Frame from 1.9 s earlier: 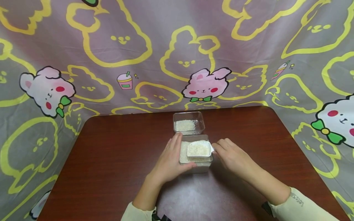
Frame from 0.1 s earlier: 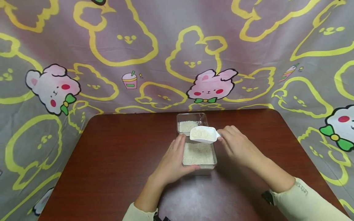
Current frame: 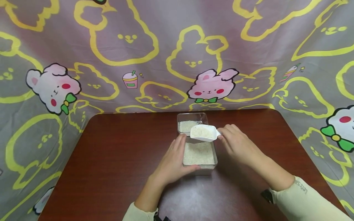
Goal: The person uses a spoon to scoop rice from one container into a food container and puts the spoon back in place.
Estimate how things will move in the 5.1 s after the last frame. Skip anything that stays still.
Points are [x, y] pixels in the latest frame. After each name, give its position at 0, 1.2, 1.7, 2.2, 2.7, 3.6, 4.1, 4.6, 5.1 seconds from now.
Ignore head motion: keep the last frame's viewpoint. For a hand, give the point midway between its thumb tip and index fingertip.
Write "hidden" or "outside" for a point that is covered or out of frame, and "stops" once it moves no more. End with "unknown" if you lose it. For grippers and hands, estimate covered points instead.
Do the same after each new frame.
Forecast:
white plastic scoop: [204, 133] [206, 122] [206, 121] [208, 119] [210, 122] [207, 148] [205, 150] [201, 151] [196, 150]
right hand: [218, 136] [219, 123] [218, 120] [218, 122] [222, 128] [221, 149] [219, 147] [214, 149] [205, 150]

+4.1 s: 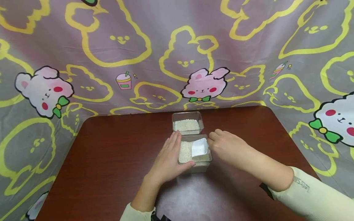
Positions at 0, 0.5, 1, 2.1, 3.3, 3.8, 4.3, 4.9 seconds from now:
white plastic scoop: [200, 147] [196, 148] [191, 148] [198, 145] [198, 120] [189, 118] [186, 119] [192, 118]
right hand: [213, 143] [208, 146] [200, 147] [211, 146] [209, 124] [198, 119] [195, 116] [200, 116]

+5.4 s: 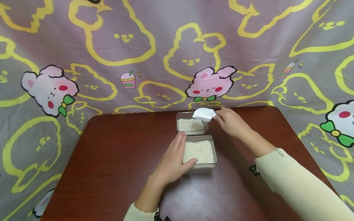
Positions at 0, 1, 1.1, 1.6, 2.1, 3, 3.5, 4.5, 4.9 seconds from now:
white plastic scoop: [204, 115] [205, 143] [203, 144] [202, 151] [202, 150] [194, 149] [197, 150] [204, 145] [206, 139]
right hand: [214, 117] [217, 140] [216, 142] [213, 151] [209, 157] [204, 148] [208, 150] [218, 148] [219, 143]

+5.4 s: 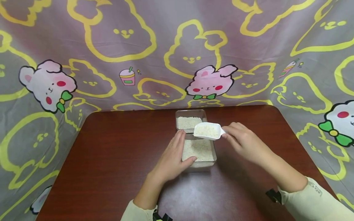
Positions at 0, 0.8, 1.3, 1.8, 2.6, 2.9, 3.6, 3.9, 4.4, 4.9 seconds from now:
white plastic scoop: [208, 131] [201, 115] [199, 118] [200, 116] [201, 118] [202, 119] [203, 120] [203, 121] [204, 121] [206, 120]
right hand: [222, 135] [212, 117] [210, 118] [211, 116] [212, 116] [212, 117] [214, 119] [214, 119] [215, 120] [216, 123]

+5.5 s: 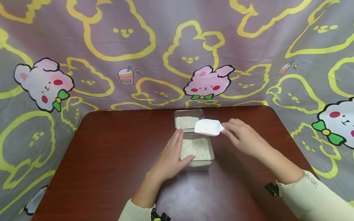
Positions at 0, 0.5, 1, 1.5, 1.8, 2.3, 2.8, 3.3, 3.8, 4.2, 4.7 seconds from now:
white plastic scoop: [209, 127] [201, 142] [200, 145] [200, 148] [199, 150] [196, 148] [197, 147] [201, 146] [202, 143] [203, 140] [204, 124]
right hand: [221, 131] [213, 138] [208, 143] [212, 151] [208, 150] [208, 150] [209, 150] [214, 149] [214, 147] [215, 144] [217, 129]

